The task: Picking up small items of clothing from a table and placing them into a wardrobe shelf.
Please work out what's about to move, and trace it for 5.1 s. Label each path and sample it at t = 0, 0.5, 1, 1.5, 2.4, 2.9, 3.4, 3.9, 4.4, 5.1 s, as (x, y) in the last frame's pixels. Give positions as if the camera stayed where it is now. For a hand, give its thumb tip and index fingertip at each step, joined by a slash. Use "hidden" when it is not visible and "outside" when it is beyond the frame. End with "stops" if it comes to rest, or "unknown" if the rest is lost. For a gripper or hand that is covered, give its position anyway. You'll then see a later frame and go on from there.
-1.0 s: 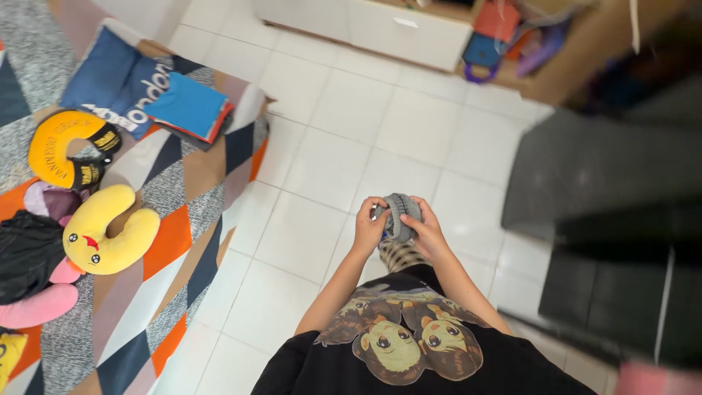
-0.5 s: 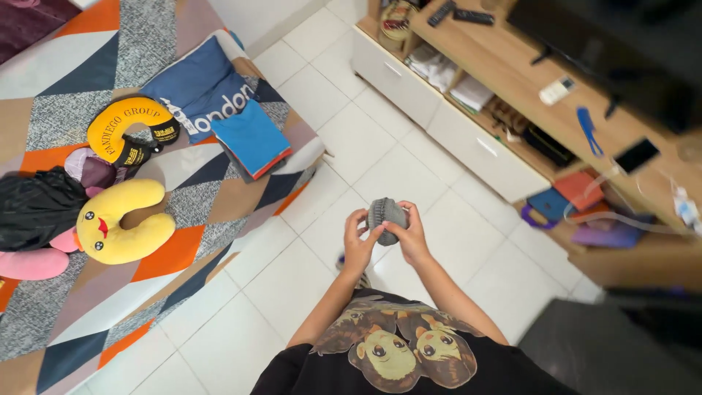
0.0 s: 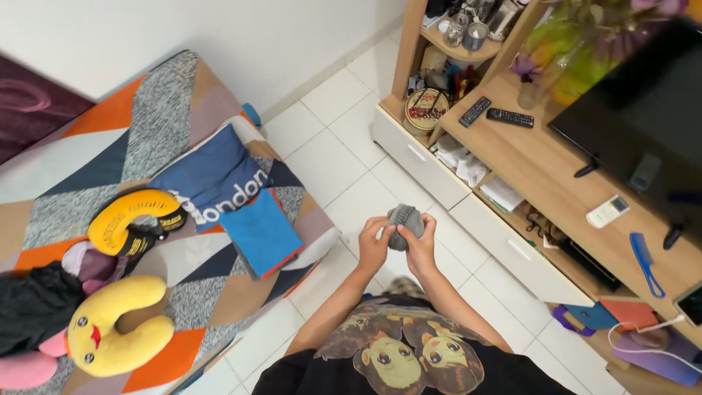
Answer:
rolled gray knit socks: (404, 226) (371, 78) outside outside outside outside outside outside outside outside
left hand: (393, 226)/(391, 222) (357, 76)/(358, 79) outside outside outside outside outside outside outside outside
right hand: (402, 227)/(419, 216) (368, 70)/(379, 54) outside outside outside outside outside outside outside outside

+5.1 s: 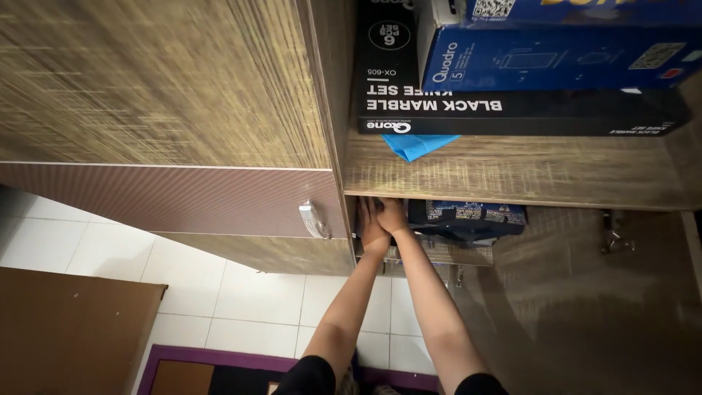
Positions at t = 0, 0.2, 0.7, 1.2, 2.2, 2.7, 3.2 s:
lower right wooden wardrobe door: (581, 305) (581, 305) (581, 305) (607, 354) (576, 284) (529, 259) (515, 255)
left hand: (390, 213)/(368, 193) (393, 215)/(370, 193) (497, 338)/(484, 294) outside outside (379, 303)/(365, 248) (389, 273)/(377, 218)
right hand: (379, 204)/(373, 187) (380, 205)/(379, 185) (509, 333)/(520, 309) outside outside (383, 305)/(398, 247) (400, 227)/(411, 207)

